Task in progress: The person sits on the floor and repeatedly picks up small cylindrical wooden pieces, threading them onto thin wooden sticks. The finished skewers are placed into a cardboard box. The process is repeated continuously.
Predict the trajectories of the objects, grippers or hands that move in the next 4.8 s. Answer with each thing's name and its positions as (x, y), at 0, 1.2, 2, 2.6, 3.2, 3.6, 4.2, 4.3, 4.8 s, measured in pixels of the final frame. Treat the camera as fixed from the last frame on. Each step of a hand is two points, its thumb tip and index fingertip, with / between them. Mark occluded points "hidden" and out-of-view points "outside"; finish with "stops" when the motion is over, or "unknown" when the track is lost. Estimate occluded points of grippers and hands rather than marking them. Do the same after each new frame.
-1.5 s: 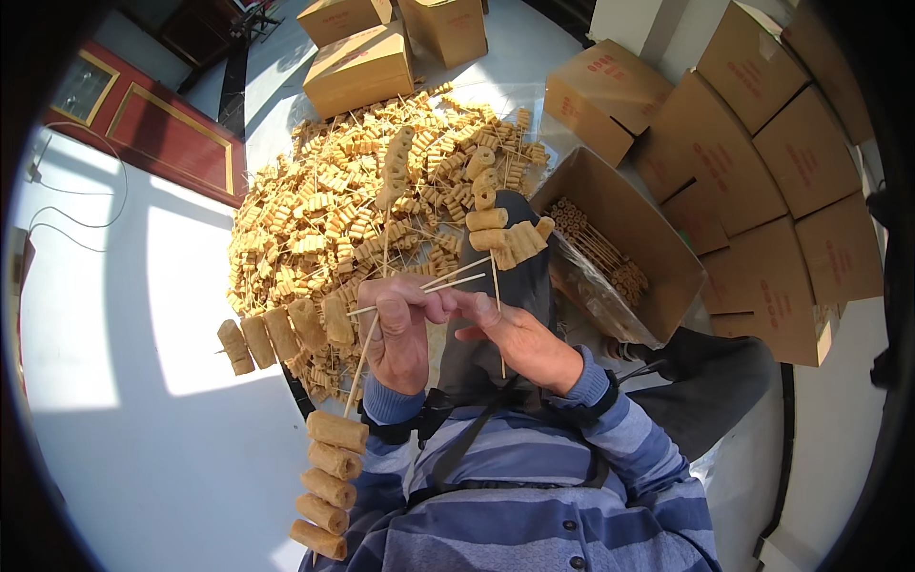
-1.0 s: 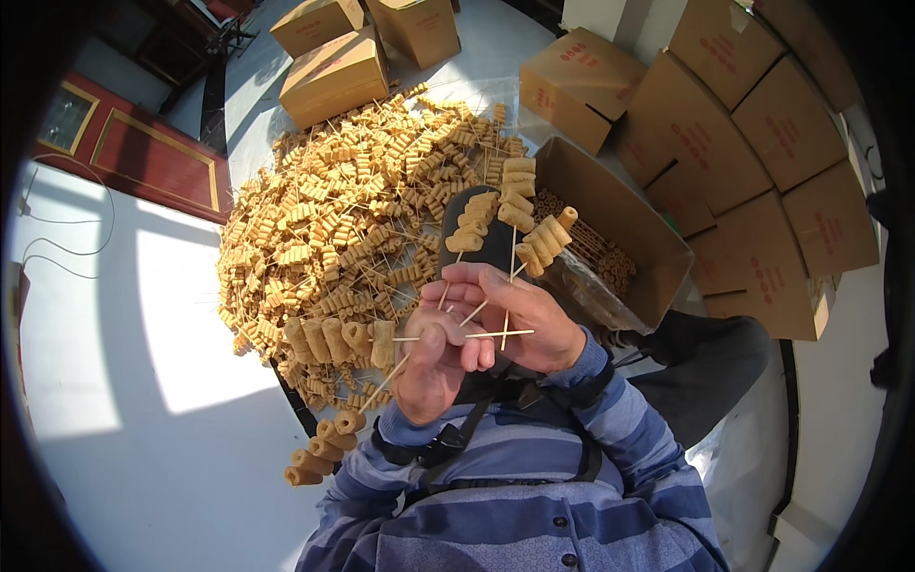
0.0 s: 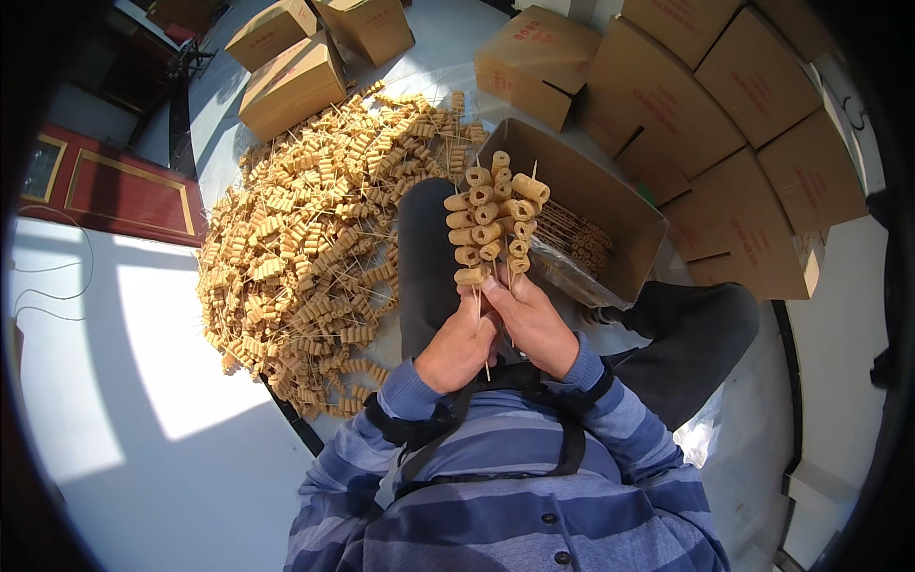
bunch of skewers with tan rolls: (493, 225) (551, 230) (513, 252) (517, 245) (505, 267) (484, 268) (478, 278) (477, 279) (476, 265)
left hand: (496, 311)/(500, 301) (477, 224)/(494, 218) (457, 218)/(463, 192) (449, 229)/(471, 195) (460, 259)/(494, 240) (414, 246)/(452, 224) (423, 250)/(482, 230) (419, 249)/(481, 234) (429, 232)/(479, 218)
right hand: (488, 277)/(472, 282) (540, 286)/(512, 297) (521, 318)/(497, 331) (548, 292)/(518, 308) (523, 316)/(504, 334) (545, 312)/(516, 338) (522, 336)/(494, 362) (524, 332)/(499, 356) (541, 289)/(548, 300)

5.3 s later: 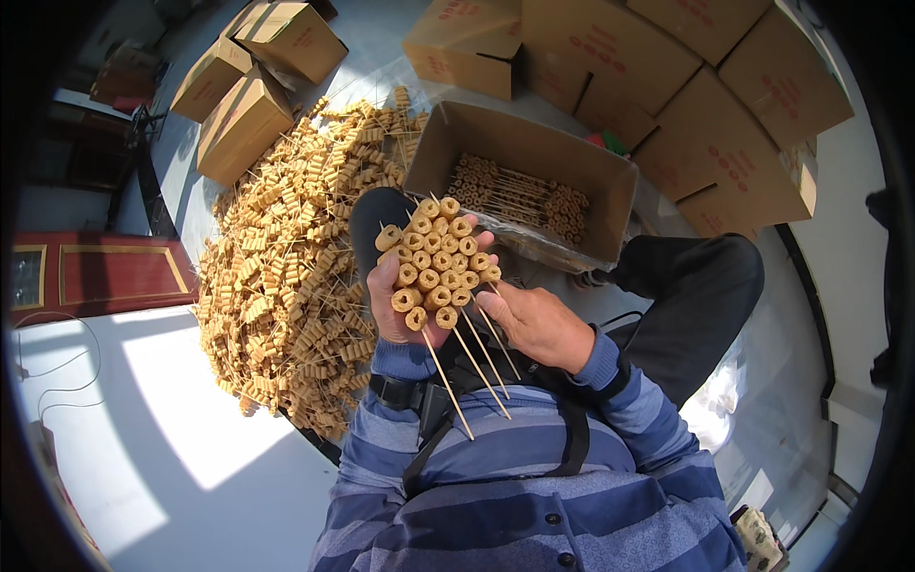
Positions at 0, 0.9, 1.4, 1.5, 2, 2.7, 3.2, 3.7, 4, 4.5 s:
bunch of skewers with tan rolls: (437, 269) (533, 196) (518, 233) (518, 234) (511, 237) hidden hidden hidden hidden hidden
left hand: (381, 253)/(445, 210) (528, 216)/(556, 173) (505, 251)/(537, 215) (506, 253)/(536, 215) (501, 248)/(519, 220) (281, 232)/(269, 225) (326, 294)/(335, 312) (349, 313)/(342, 319) (371, 310)/(371, 333) (353, 318)/(355, 326)
right hand: (484, 296)/(485, 297) (540, 293)/(547, 275) (544, 287)/(549, 267) (543, 286)/(550, 265) (538, 291)/(545, 270) (526, 299)/(528, 295) stops

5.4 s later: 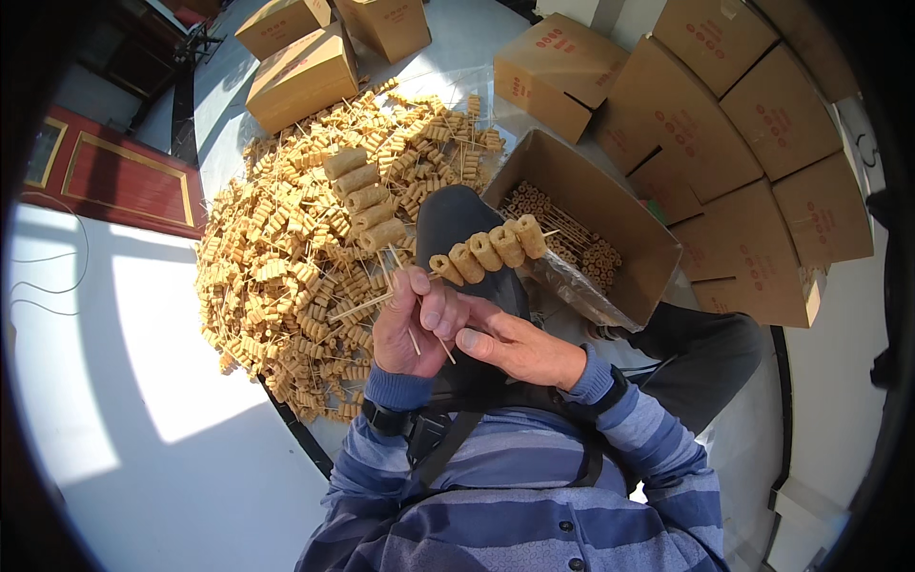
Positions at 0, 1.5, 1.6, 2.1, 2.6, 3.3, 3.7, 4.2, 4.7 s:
bunch of skewers with tan rolls: (422, 246) (545, 242) (550, 237) (601, 217) (609, 228) (610, 169) (584, 253) (581, 262) (544, 258)
left hand: (394, 274)/(420, 288) (559, 343)/(567, 339) (554, 339)/(558, 330) (349, 250)/(336, 264) (337, 269)/(334, 277) (456, 288)/(453, 247) (540, 256)/(544, 236) (555, 285)/(555, 240) (493, 257)/(521, 216)
right hand: (463, 335)/(446, 313) (543, 303)/(529, 302) (549, 291)/(534, 295) (597, 274)/(581, 282) (595, 288)/(580, 295) (607, 260)/(586, 253) (591, 318)/(566, 325) (580, 330)/(565, 344) (570, 336)/(552, 341)

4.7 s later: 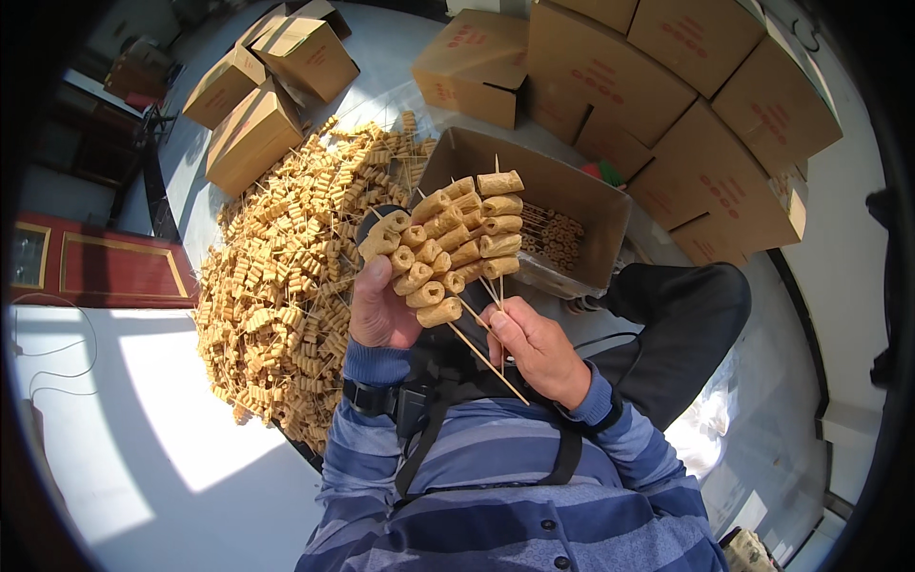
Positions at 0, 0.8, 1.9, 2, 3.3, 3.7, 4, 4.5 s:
bunch of skewers with tan rolls: (446, 246) (428, 259) (434, 272) (435, 272) (493, 170) (543, 213) (530, 232) (517, 241)
left hand: (381, 258)/(418, 213) (371, 254)/(417, 217) (375, 257)/(449, 222) (379, 258)/(450, 223) (513, 198)/(486, 142) (531, 234)/(558, 187) (515, 241)/(543, 203) (511, 233)/(540, 208)
right hand: (498, 315)/(488, 324) (503, 321)/(491, 303) (500, 325)/(477, 338) (500, 328)/(478, 338) (513, 309)/(526, 263) (523, 298)/(536, 263) (538, 288)/(540, 270) (537, 295)/(537, 279)

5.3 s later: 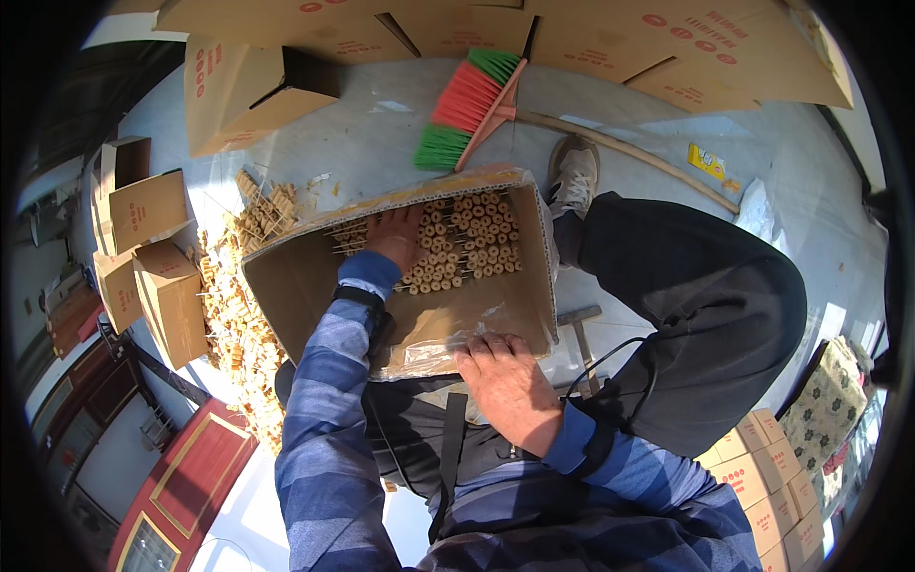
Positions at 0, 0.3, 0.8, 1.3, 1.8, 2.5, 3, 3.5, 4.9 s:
bunch of skewers with tan rolls: hidden hidden hidden hidden hidden hidden hidden (262, 462) (291, 426)
open cardboard box with plastic-taped rim: (407, 272) (407, 272) (405, 274) (401, 241) stops
left hand: (422, 255)/(417, 199) (420, 243)/(416, 200) (402, 237)/(399, 208) (255, 446)/(254, 436) (342, 394)/(329, 401) (345, 377)/(333, 387) (342, 391)/(342, 390) (288, 479)/(304, 475) (375, 480)/(400, 461)
right hand: (477, 376)/(465, 348) (477, 376)/(464, 348) (471, 376)/(457, 344) (474, 389)/(452, 370) (481, 398)/(462, 385) (495, 376)/(473, 369) (484, 385)/(457, 378) (422, 461)/(410, 448) (384, 482)/(375, 455)

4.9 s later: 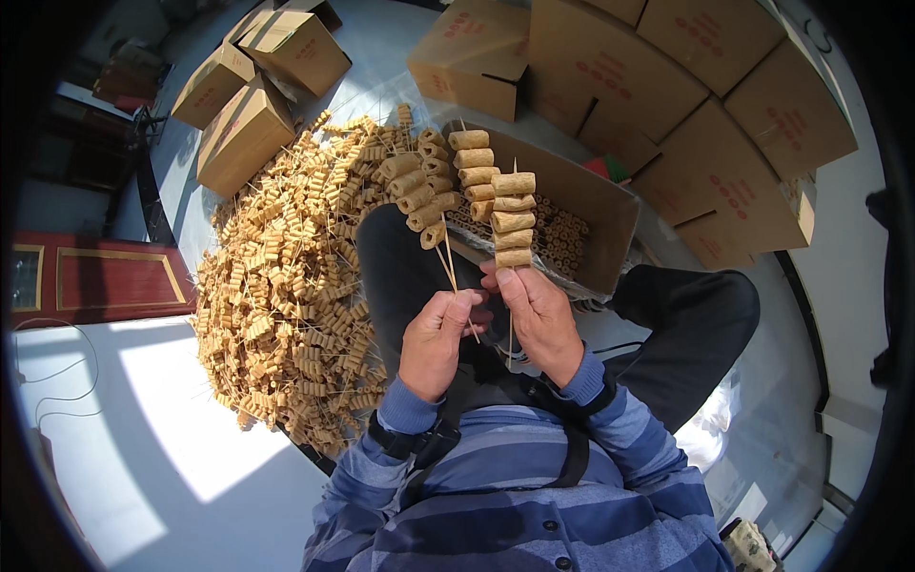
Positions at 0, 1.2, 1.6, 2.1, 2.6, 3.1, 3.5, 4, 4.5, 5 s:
bunch of skewers with tan rolls: (465, 193) (553, 191) (562, 214) (544, 210) (543, 246) (517, 261) (505, 268) (488, 267) (492, 278) (480, 279)
left hand: (462, 295)/(482, 303) (391, 278)/(387, 265) (397, 282)/(390, 271) (260, 276)/(265, 259) (490, 265)/(495, 210) (443, 274)/(464, 203) (438, 280)/(484, 221) (427, 284)/(470, 219) (443, 294)/(495, 233) (439, 293)/(486, 234)
right hand: (504, 276)/(488, 270) (563, 258)/(545, 280) (573, 266)/(556, 286) (544, 269)/(523, 287) (551, 318)/(529, 319) (556, 331)/(533, 360) (544, 343)/(521, 370) (554, 322)/(517, 333) (544, 342)/(508, 364) (560, 302)/(536, 325)

